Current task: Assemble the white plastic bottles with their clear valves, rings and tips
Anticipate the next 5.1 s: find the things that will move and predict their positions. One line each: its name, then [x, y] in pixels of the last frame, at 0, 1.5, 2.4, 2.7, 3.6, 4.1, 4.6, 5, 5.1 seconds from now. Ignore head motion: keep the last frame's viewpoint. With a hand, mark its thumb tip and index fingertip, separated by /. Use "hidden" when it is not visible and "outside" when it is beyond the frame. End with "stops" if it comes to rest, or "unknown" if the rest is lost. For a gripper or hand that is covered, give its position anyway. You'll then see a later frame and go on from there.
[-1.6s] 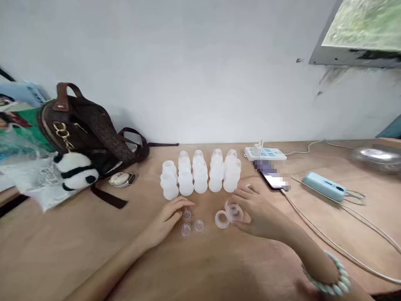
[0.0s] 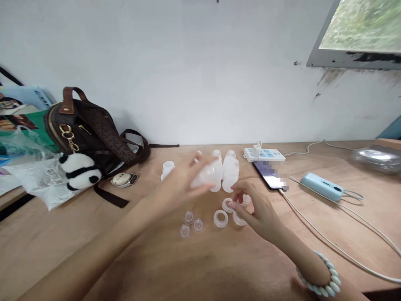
white plastic bottle: [204, 176] [189, 210] [206, 212] [204, 211] [188, 202] [180, 197] [185, 195] [185, 190] [185, 187]
white plastic bottle: [184, 181] [184, 181] [184, 181] [184, 181] [184, 181] [184, 181] [184, 181] [184, 172] [184, 169]
translucent screw ring: hidden [201, 201] [218, 207] [216, 207] [226, 201] [223, 202] [220, 205] stops
clear bottle nipple: hidden [209, 196] [227, 204] [225, 205] [233, 202] [230, 204] [227, 208] stops
left hand: [212, 179]/[216, 160] [198, 221]/[195, 206] [203, 220]/[206, 213] [199, 218]/[200, 208] unknown
right hand: [230, 201]/[230, 194] [245, 188]/[245, 178] [216, 222]/[216, 188] [216, 219]/[216, 190] [229, 205]/[222, 200] [228, 207]/[219, 201] [225, 211]/[215, 206] stops

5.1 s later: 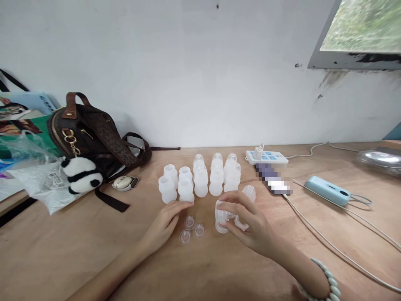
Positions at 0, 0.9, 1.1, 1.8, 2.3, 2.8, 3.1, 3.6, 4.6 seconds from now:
translucent screw ring: [221, 212] [217, 213] [215, 216] [250, 183] [239, 239] [234, 237] stops
translucent screw ring: [200, 173] [200, 173] [200, 173] [200, 173] [200, 173] [200, 173] [200, 173] [200, 173] [196, 203]
clear bottle nipple: [228, 214] [223, 214] [219, 218] [192, 216] [178, 222] stops
clear bottle cap: [200, 169] [200, 169] [200, 169] [200, 169] [200, 169] [200, 169] [200, 169] [200, 169] [196, 211]
left hand: [180, 212]/[195, 206] [221, 209]/[224, 222] [223, 214]/[224, 219] [193, 210]/[188, 217] [179, 216]/[172, 224] [174, 217]/[175, 222] [168, 224]/[179, 222] [167, 221]/[178, 219] [181, 218]/[188, 223]
right hand: [226, 218]/[216, 212] [223, 221]/[219, 215] [223, 222]/[217, 220] [249, 189]/[245, 176] [244, 244]/[236, 241] [274, 185]/[269, 184] [275, 182]/[269, 180] [210, 174]/[201, 165] [208, 209]/[198, 211]

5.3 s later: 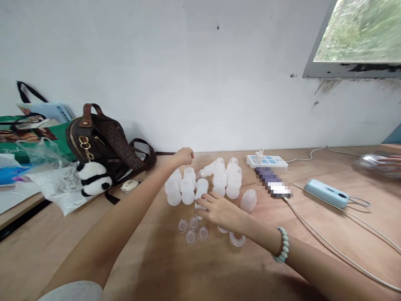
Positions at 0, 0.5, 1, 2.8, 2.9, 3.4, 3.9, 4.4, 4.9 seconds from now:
white plastic bottle: [202, 189] [202, 190] [202, 190] [193, 222] [186, 212] [196, 210] [204, 221] [202, 223] [203, 226]
white plastic bottle: [211, 169] [212, 171] hidden [203, 175] stops
translucent screw ring: [200, 203] [202, 205] [202, 204] [212, 205] [200, 194] [209, 202] [217, 218] stops
clear bottle nipple: hidden hidden hidden [219, 196] [207, 184] [216, 195] [225, 214] [225, 214] [226, 217]
clear bottle cap: [200, 212] [201, 213] hidden [289, 168] [296, 165] [251, 197] [245, 196] stops
clear bottle cap: [201, 174] [208, 174] hidden [204, 162] stops
left hand: [198, 161]/[197, 157] [214, 166]/[214, 163] unknown
right hand: [204, 211]/[202, 214] [202, 214]/[201, 215] [201, 213]/[200, 215] [290, 167]/[278, 167] [290, 162]/[290, 159] [261, 193]/[254, 185] [213, 218]/[217, 220] [217, 223]/[215, 197] [216, 226]/[212, 215]

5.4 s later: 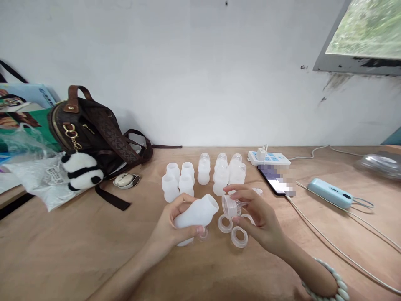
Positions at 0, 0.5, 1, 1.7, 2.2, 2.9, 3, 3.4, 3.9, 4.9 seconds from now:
white plastic bottle: [196, 214] [199, 208] [203, 188] [208, 185] stops
white plastic bottle: [204, 172] [204, 172] [204, 172] [204, 172] [204, 172] [204, 172] [204, 172] [204, 172] [204, 172] [203, 162]
translucent screw ring: [229, 206] [227, 218] [210, 189] [206, 223] [206, 236] [251, 182] [244, 187] [226, 249] [227, 235] [227, 236]
translucent screw ring: [204, 162] [204, 162] [204, 162] [204, 162] [204, 162] [204, 162] [204, 162] [204, 162] [204, 162] [206, 153]
clear bottle nipple: [237, 205] [234, 216] [212, 190] [211, 225] [216, 236] [181, 205] [172, 202] [165, 237] [172, 237] [176, 242]
clear bottle cap: [205, 156] [205, 156] [205, 156] [205, 156] [205, 156] [205, 156] [205, 156] [205, 156] [205, 156] [209, 147]
left hand: [208, 226]/[199, 210] [206, 224]/[194, 191] [185, 205]/[185, 189] [208, 219]/[214, 229] [213, 234]/[214, 236] [179, 202]/[176, 211] [171, 197]/[170, 207] [166, 231]/[161, 237] [177, 227]/[173, 230] [174, 204]/[170, 210]
right hand: [234, 215]/[231, 201] [229, 220]/[221, 209] [207, 191]/[209, 191] [214, 233]/[207, 225] [209, 250]/[205, 227] [255, 183]/[248, 173] [244, 192]/[239, 178] [231, 259]/[223, 252] [232, 243]/[224, 238] [206, 153]/[206, 147]

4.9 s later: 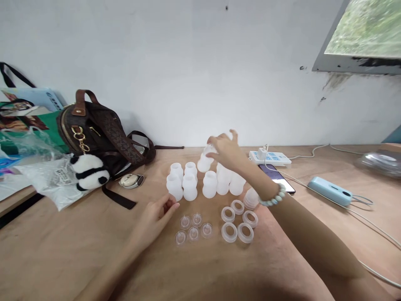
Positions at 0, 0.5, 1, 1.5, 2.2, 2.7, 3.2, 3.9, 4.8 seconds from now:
white plastic bottle: [206, 161] [195, 249] [161, 217] [210, 203] [203, 205] [208, 207] [197, 197] [218, 200] [210, 184]
translucent screw ring: [209, 153] [226, 233] [185, 201] [233, 196] [228, 201] [230, 200] [235, 200] [230, 209] [212, 195]
clear bottle nipple: hidden [238, 226] [195, 194] [242, 192] [237, 199] [239, 197] [243, 198] [234, 208] [215, 196]
clear bottle cap: [211, 147] [238, 226] [268, 182] [259, 190] stops
left hand: [179, 202]/[175, 208] [201, 265]/[191, 236] [163, 221]/[160, 222] [213, 210]/[205, 195] [203, 205]/[199, 204] [209, 215]/[207, 200] [192, 189]/[196, 198] [189, 195]/[192, 186] [195, 199]/[199, 195]

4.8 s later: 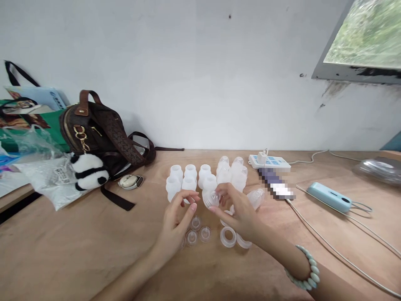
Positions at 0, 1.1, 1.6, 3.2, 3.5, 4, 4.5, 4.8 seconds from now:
translucent screw ring: [211, 198] [226, 219] [242, 210] [243, 224] [235, 213] stops
clear bottle nipple: [215, 199] [211, 233] [179, 210] [173, 221] [173, 221] [172, 225] [170, 230] [170, 230]
left hand: [194, 202]/[199, 198] [211, 225]/[203, 235] [182, 204]/[176, 214] [173, 214]/[167, 223] [168, 216]/[172, 219] unknown
right hand: [211, 206]/[215, 195] [227, 229]/[222, 210] [244, 216]/[236, 206] [246, 230]/[238, 223] [239, 215]/[231, 216] [240, 217]/[237, 220] [238, 185]/[234, 186] [226, 175]/[225, 169]

